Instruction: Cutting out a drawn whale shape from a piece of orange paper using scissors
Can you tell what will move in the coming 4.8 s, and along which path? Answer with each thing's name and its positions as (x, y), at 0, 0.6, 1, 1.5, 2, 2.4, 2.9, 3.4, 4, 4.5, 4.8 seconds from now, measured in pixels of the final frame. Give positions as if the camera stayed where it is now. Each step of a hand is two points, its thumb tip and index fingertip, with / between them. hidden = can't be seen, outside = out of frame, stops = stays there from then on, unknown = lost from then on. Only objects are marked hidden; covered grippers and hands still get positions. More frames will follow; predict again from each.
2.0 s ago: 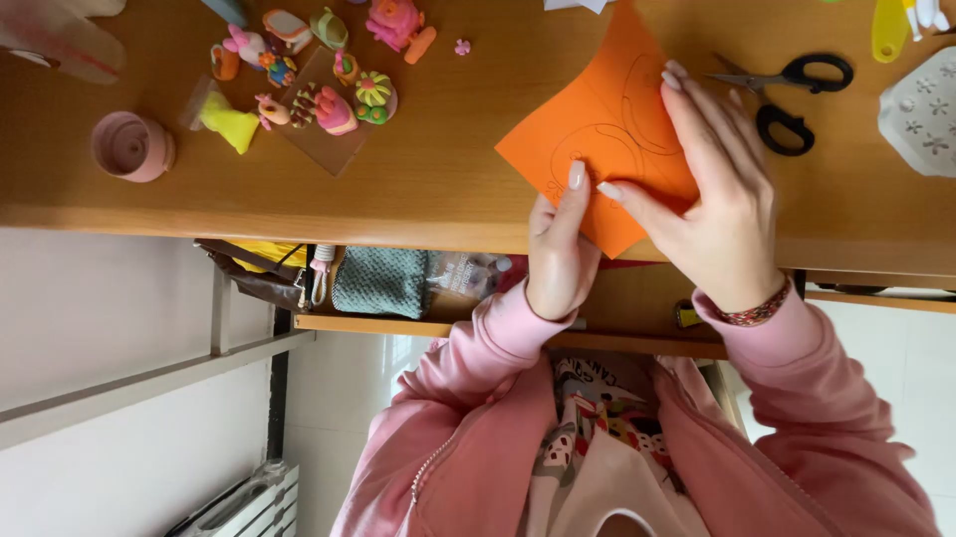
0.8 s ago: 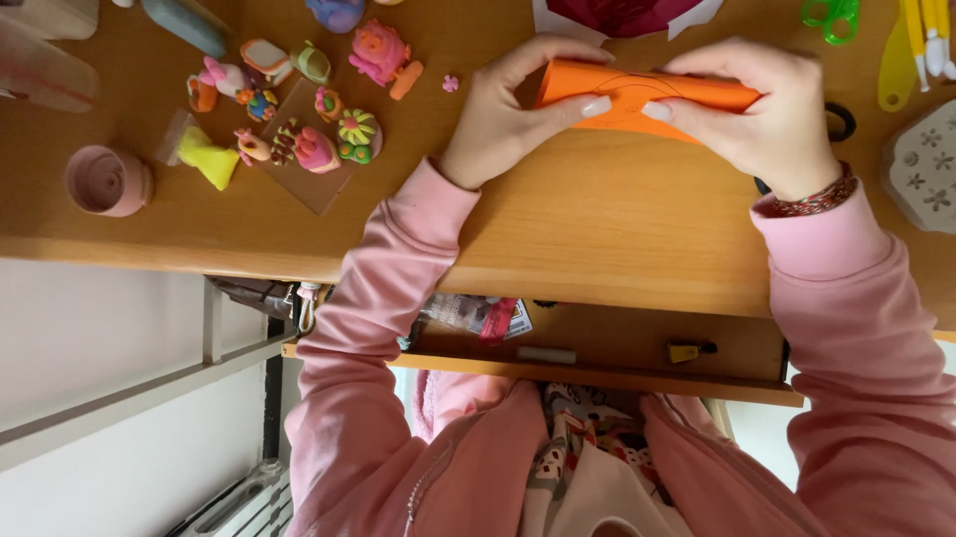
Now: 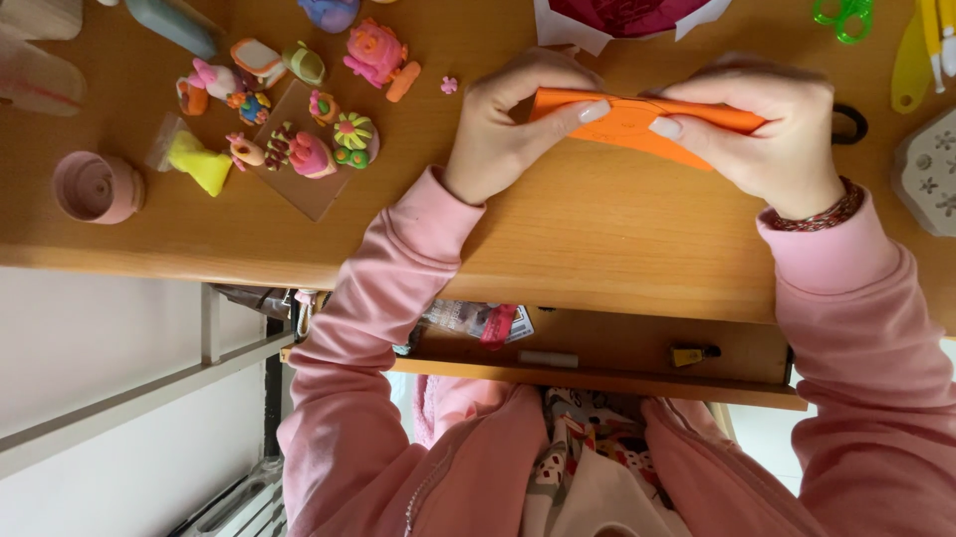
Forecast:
orange paper with whale drawing: (642, 124) (639, 124) (638, 126) (645, 131) (644, 123) (643, 133) (644, 140) (656, 140) (671, 131) (652, 170) (652, 171)
left hand: (599, 109)/(598, 97) (597, 113)/(597, 106) (596, 116)/(594, 111) (586, 112)/(596, 111) (596, 98)/(600, 66) (619, 133)/(622, 117) (620, 139)/(621, 125) (596, 117)/(584, 120) (587, 95)/(579, 82) (620, 136)/(622, 131) (620, 138)/(625, 134)
right hand: (654, 117)/(665, 95) (653, 115)/(668, 114) (652, 118)/(670, 118) (665, 117)/(684, 120) (666, 113)/(683, 117) (630, 125)/(638, 122) (628, 128)/(636, 127) (676, 126)/(692, 123) (693, 113)/(713, 114) (647, 146)/(655, 123) (637, 140)/(646, 130)

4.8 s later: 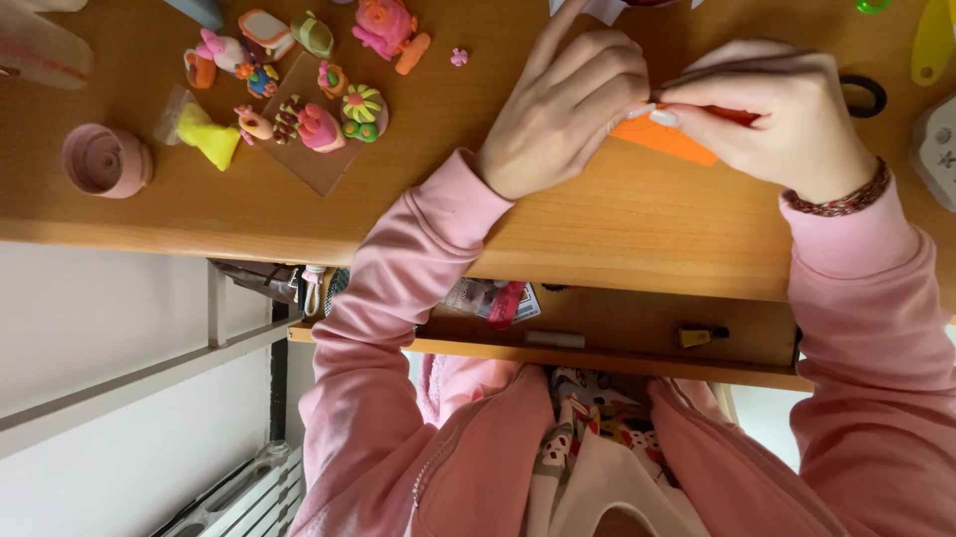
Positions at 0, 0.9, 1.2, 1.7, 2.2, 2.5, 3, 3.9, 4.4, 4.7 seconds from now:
orange paper with whale drawing: (666, 136) (667, 95) (652, 103) (664, 114) (693, 98) (697, 86) (726, 38) (709, 76) (660, 45) (626, 22)
black-handled scissors: (825, 104) (825, 104) (825, 104) (825, 104) (825, 104) (825, 104) (825, 104) (825, 104) (825, 104) (782, 117)
left hand: (636, 100)/(640, 97) (605, 77)/(608, 79) (648, 106)/(643, 87) (634, 89)/(624, 90) (609, 66)/(597, 69) (597, 54)/(586, 64) (587, 42)/(582, 48) (633, 137)/(620, 141) (619, 82)/(605, 101) (608, 60)/(599, 52)
right hand: (651, 105)/(661, 95) (725, 70)/(742, 18) (657, 91)/(669, 94) (683, 94)/(701, 93) (737, 66)/(754, 75) (806, 36)/(808, 28) (779, 39)/(755, 46) (753, 36)/(756, 80) (836, 95)/(836, 67) (843, 140)/(852, 91)

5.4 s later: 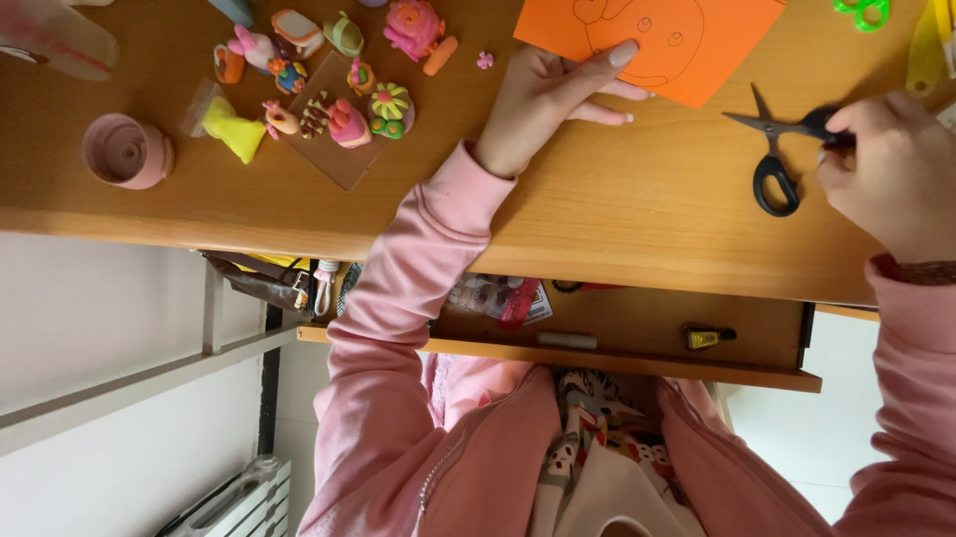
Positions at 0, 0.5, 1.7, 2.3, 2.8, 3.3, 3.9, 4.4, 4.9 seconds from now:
orange paper with whale drawing: (648, 27) (650, 22) (643, 20) (667, 23) (685, 22) (673, 6) (709, 33) (698, 8) (723, 12)
black-handled scissors: (778, 131) (782, 142) (806, 141) outside outside outside outside outside outside
left hand: (627, 59)/(637, 41) (631, 56)/(638, 44) (626, 58)/(631, 39) (636, 81)/(652, 61) (663, 64)/(670, 72) (660, 59)/(671, 87) (634, 43)/(637, 70) (639, 22)/(667, 34) (647, 32)/(686, 67)
right hand: (839, 149)/(840, 122) (808, 182)/(838, 124) (803, 176)/(823, 153) (790, 2)/(752, 17) outside (742, 46)/(734, 52) (804, 9)/(791, 12) (759, 2)/(748, 9) outside

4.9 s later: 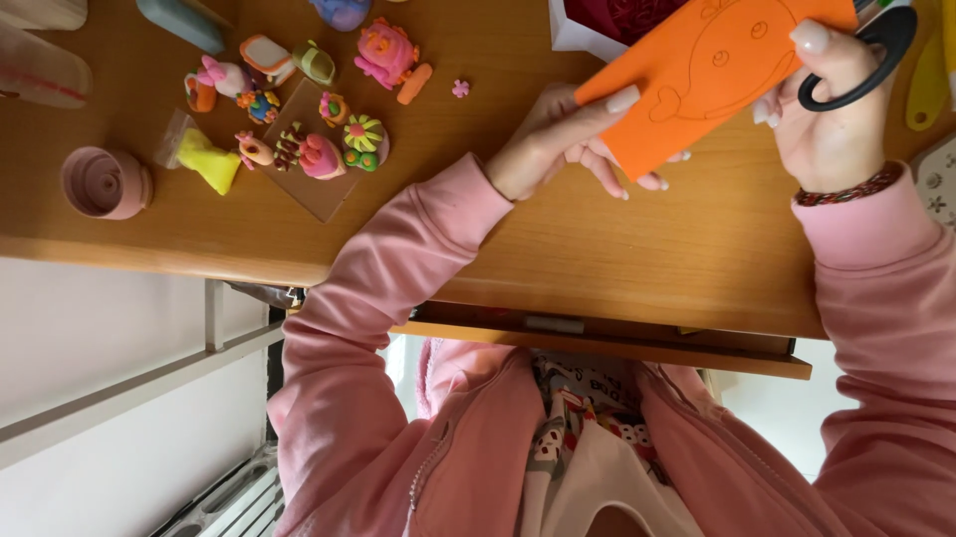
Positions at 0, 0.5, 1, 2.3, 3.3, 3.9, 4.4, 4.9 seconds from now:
orange paper with whale drawing: (714, 63) (690, 76) (599, 36) (634, 58) (640, 64) (639, 66) (634, 64) (627, 61)
black-handled scissors: (872, 27) (833, 30) (716, 85) (702, 92) (707, 95) (708, 94) (710, 92) (714, 88)
left hand: (625, 100)/(672, 123) (648, 118)/(685, 124) (604, 64)/(624, 112) (630, 96)/(645, 148) (645, 116)/(656, 177) (645, 118)/(658, 178) (639, 113)/(665, 178) (625, 113)/(609, 151)
right hand: (802, 34)/(790, 9) (762, 47)/(751, 39) (696, 112)/(672, 124) (695, 148)/(684, 145) (691, 145)/(690, 149) (693, 144)/(694, 154) (697, 146)/(677, 155) (699, 141)/(680, 154)

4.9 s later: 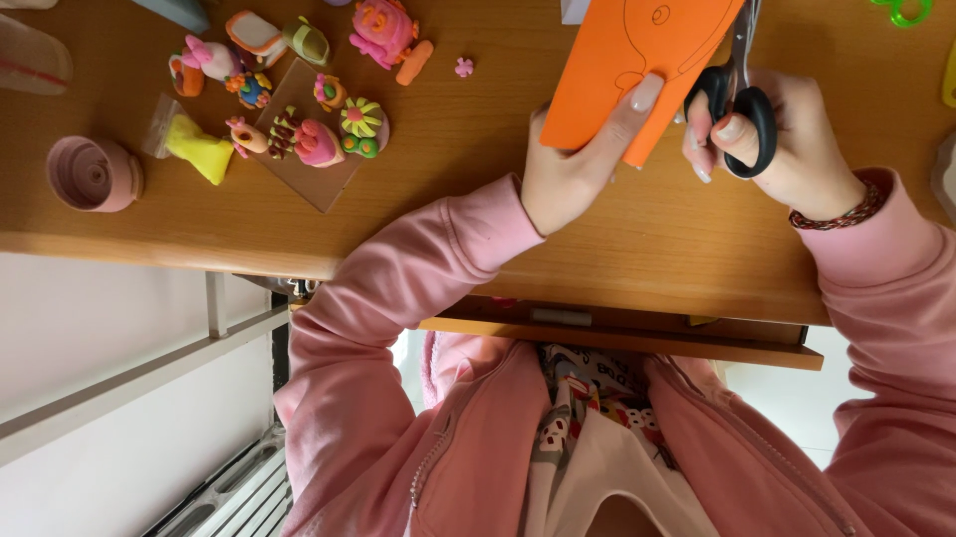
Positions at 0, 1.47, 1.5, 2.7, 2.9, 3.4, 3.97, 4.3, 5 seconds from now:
orange paper with whale drawing: (648, 39) (649, 43) (649, 43) (617, 34) (616, 34) (592, 56) (598, 67) (593, 68) (573, 65)
black-handled scissors: (739, 66) (748, 61) (748, 61) (745, 63) (742, 63) (697, 93) (694, 94) (691, 98) (683, 105)
left hand: (644, 97)/(625, 138) (652, 94)/(613, 133) (652, 95)/(613, 134) (609, 53)/(616, 120) (609, 57)/(611, 126) (653, 90)/(666, 114) (646, 75)/(634, 133) (637, 77)/(622, 116) (624, 74)/(618, 119)
right hand: (723, 125)/(698, 137) (733, 113)/(710, 130) (732, 113)/(709, 130) (728, 112)/(715, 131) (724, 115)/(715, 130) (679, 153)/(671, 154) (683, 161)/(665, 163) (679, 165)/(666, 167) (669, 169)/(669, 177)

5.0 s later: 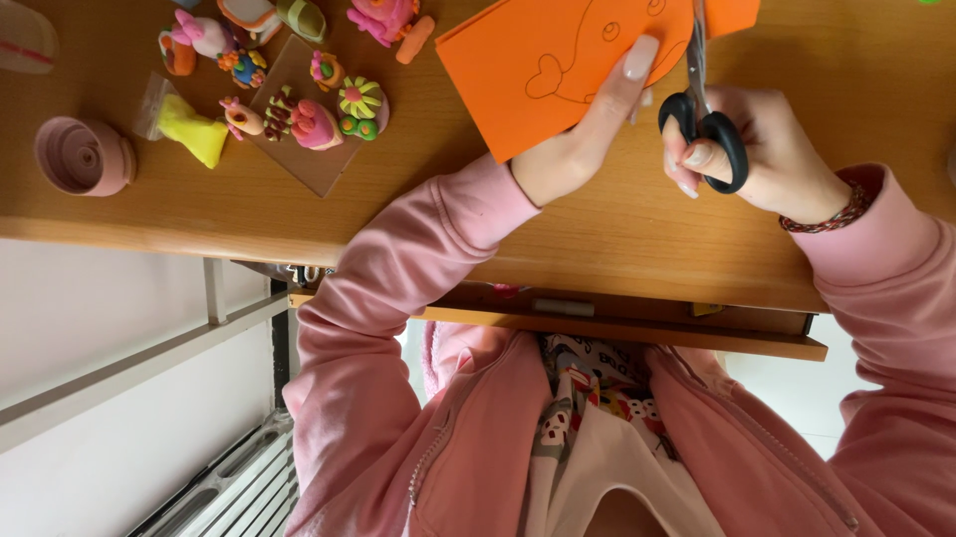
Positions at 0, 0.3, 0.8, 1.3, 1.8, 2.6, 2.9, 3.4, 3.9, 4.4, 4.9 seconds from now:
orange paper with whale drawing: (586, 42) (602, 53) (597, 53) (590, 49) (606, 67) (598, 57) (590, 48) (604, 61) (603, 55) (620, 56) (619, 53)
black-handled scissors: (698, 87) (699, 89) (697, 90) (692, 92) (695, 93) (690, 98) (684, 100) (690, 95) stops
left hand: (640, 50)/(631, 100) (653, 63)/(666, 57) (647, 54)/(643, 81) (636, 56)/(634, 81) (657, 64)/(657, 115) (639, 68)/(643, 81) (637, 60)/(650, 51) (649, 62)/(636, 98) (648, 62)/(655, 62) (657, 71)/(649, 116) (657, 64)/(652, 87)

